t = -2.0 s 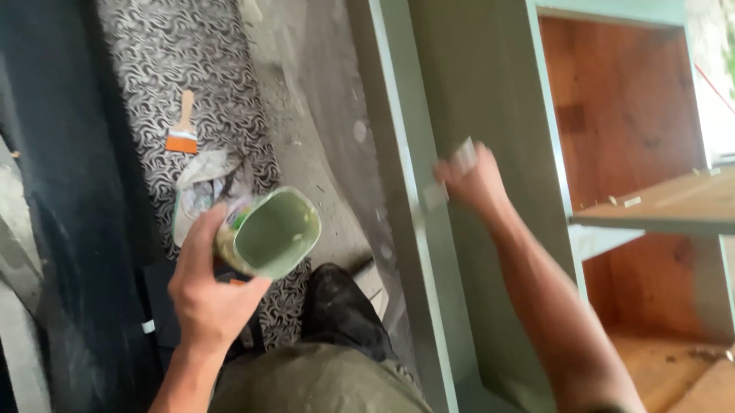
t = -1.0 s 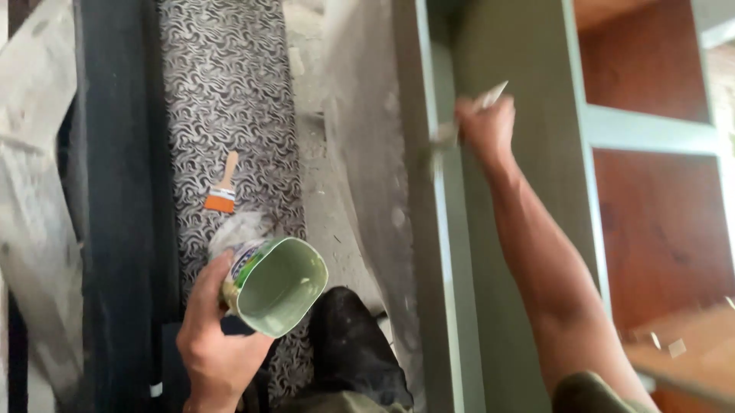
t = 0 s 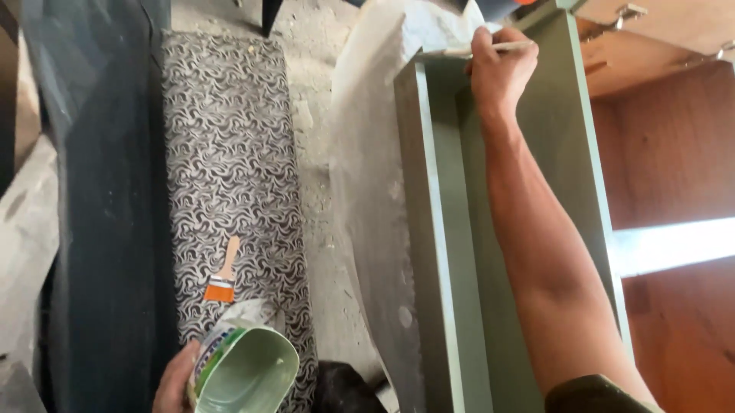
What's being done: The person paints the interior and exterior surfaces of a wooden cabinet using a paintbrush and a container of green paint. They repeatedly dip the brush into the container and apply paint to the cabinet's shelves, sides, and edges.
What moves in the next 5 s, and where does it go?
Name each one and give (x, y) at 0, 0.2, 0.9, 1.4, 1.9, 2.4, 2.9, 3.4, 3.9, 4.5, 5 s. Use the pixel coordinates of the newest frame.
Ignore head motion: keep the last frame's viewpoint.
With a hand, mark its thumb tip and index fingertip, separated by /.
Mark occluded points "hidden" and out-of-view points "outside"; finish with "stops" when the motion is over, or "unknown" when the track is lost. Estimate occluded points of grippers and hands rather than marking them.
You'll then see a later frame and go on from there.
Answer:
green paint container: (243, 369) (252, 353) (260, 357) (253, 367) outside outside outside outside outside outside outside
white-handled paintbrush: (473, 50) (455, 75) (469, 153) (480, 227) (473, 274) outside outside outside outside outside (494, 326)
left hand: (202, 383)/(200, 351) (214, 371)/(207, 341) (225, 375)/(217, 347) (208, 392)/(208, 359) outside outside outside outside outside outside outside
right hand: (485, 44)/(476, 69) (465, 63)/(457, 85) (476, 135)/(485, 154) (493, 208)/(507, 236) (483, 266)/(474, 283) outside outside outside outside outside (501, 321)/(494, 326)

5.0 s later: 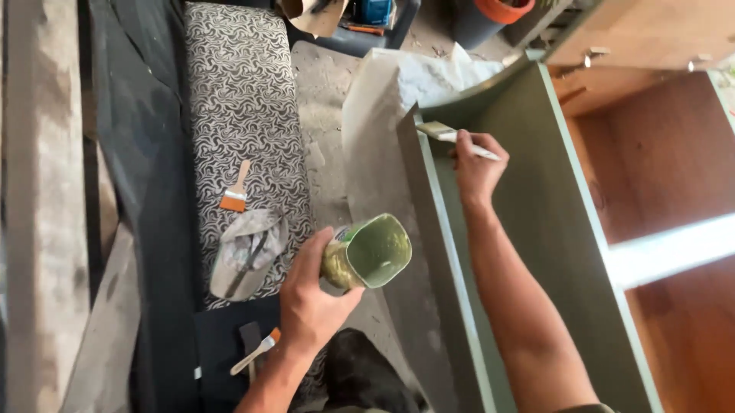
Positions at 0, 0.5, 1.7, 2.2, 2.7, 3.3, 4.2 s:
green paint container: (365, 252) (353, 215) (376, 202) (359, 211) (321, 225) (315, 232) (329, 232)
white-handled paintbrush: (457, 139) (457, 158) (423, 180) (451, 111) (418, 83) (410, 80) (423, 53)
left hand: (358, 275)/(329, 233) (355, 235)/(324, 197) (364, 222)/(344, 181) (355, 234)/(327, 199) (320, 247)/(288, 218) (315, 253)/(278, 223) (328, 252)/(292, 221)
right hand: (462, 133)/(457, 140) (469, 149)/(463, 158) (414, 185)/(416, 187) (442, 109)/(445, 109) (411, 85)/(414, 87) (400, 86)/(404, 85) (419, 61)/(420, 66)

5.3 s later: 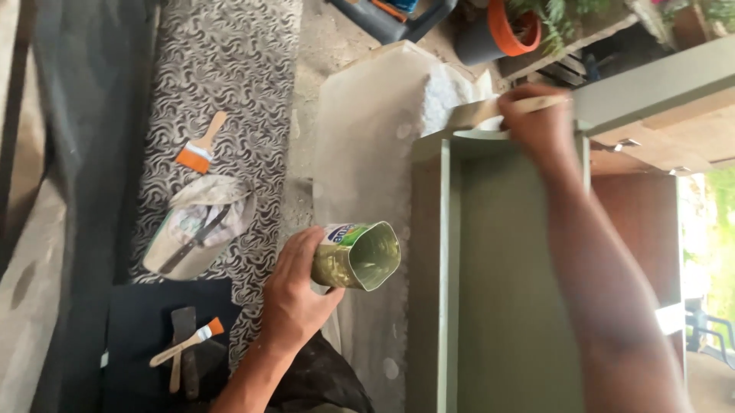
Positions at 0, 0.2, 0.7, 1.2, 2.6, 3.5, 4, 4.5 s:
green paint container: (356, 255) (354, 260) (339, 272) (334, 274) (338, 285) (337, 287) (359, 349) (417, 411)
white-handled paintbrush: (503, 111) (509, 122) (435, 159) (444, 138) (442, 155) (415, 246) (588, 403) outside
left hand: (345, 277)/(322, 234) (342, 282)/(317, 236) (324, 289)/(303, 253) (322, 294)/(299, 258) (323, 304)/(299, 268) (325, 309)/(292, 273) (347, 362)/(317, 334) outside/(394, 405)
right hand: (503, 105)/(496, 109) (504, 117)/(501, 111) (425, 165)/(431, 158) (430, 151)/(435, 146) (428, 168)/(426, 158) (427, 234)/(432, 245) (608, 398)/(604, 398) outside

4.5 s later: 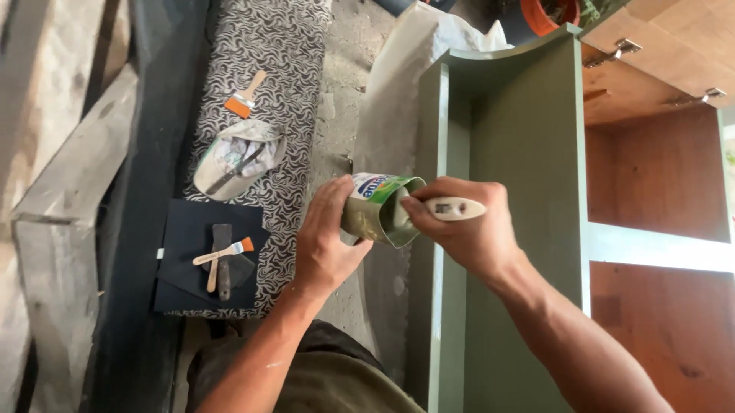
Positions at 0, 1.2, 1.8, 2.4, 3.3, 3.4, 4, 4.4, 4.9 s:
green paint container: (379, 209) (305, 239) (274, 249) (273, 263) (273, 231) (282, 223) (282, 185) (286, 182) (280, 168)
white-handled paintbrush: (434, 208) (421, 244) (386, 295) (413, 245) (415, 151) (419, 106) (392, 229) (394, 82) (407, 134)
left hand: (371, 224)/(354, 185) (297, 257)/(264, 226) (268, 270)/(225, 237) (263, 284)/(224, 249) (270, 255)/(230, 218) (274, 244)/(238, 208) (283, 203)/(237, 168) (284, 200)/(243, 167) (283, 188)/(235, 152)
right hand: (411, 202)/(412, 196) (414, 244)/(426, 239) (379, 283)/(387, 282) (406, 246)/(405, 249) (409, 161)/(418, 157) (411, 107)/(420, 101) (379, 228)/(394, 221) (402, 72)/(405, 76) (397, 123)/(403, 125)

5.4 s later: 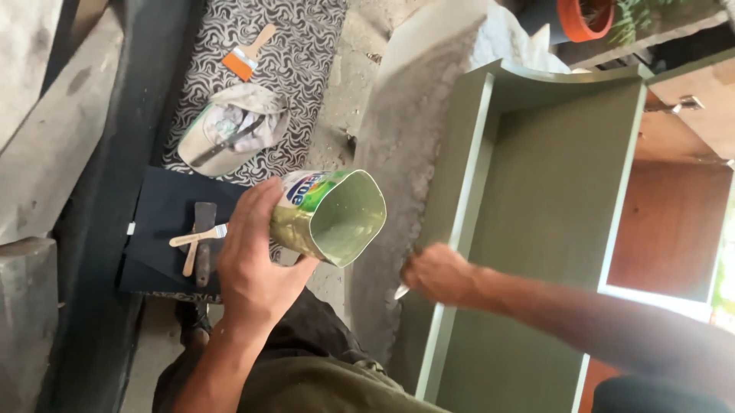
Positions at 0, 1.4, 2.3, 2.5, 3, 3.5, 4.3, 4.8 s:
green paint container: (328, 216) (369, 275) (329, 263) (325, 254) (334, 266) (321, 296) (301, 398) outside
white-handled paintbrush: (405, 285) (512, 194) (424, 331) (444, 223) (448, 285) (466, 178) outside (371, 336)
left hand: (317, 233)/(277, 190) (350, 289)/(330, 247) (315, 279)/(279, 237) (318, 274)/(275, 227) (317, 278)/(287, 239) (305, 310)/(277, 266) (284, 404)/(248, 382) outside
right hand: (430, 262)/(427, 274) (519, 191)/(520, 191) (441, 314)/(432, 319) (448, 221)/(443, 220) (457, 291)/(453, 296) (463, 179)/(471, 174) outside (376, 337)/(381, 348)

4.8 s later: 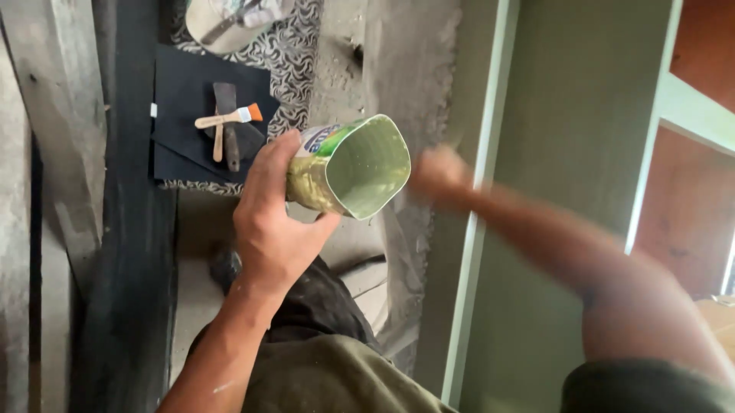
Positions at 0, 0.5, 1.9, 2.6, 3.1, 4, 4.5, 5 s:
green paint container: (348, 166) (333, 167) (409, 366) (452, 408) outside outside outside outside
white-handled paintbrush: (418, 184) (425, 46) outside outside outside (450, 271) (416, 236) (416, 271)
left hand: (334, 189)/(293, 143) (317, 192)/(272, 143) (387, 372)/(379, 350) (432, 410)/(440, 401) outside/(413, 411) outside outside outside
right hand: (423, 184)/(429, 194) (442, 62)/(440, 67) outside outside outside (439, 269)/(459, 280) (427, 254)/(433, 259) (423, 291)/(430, 289)

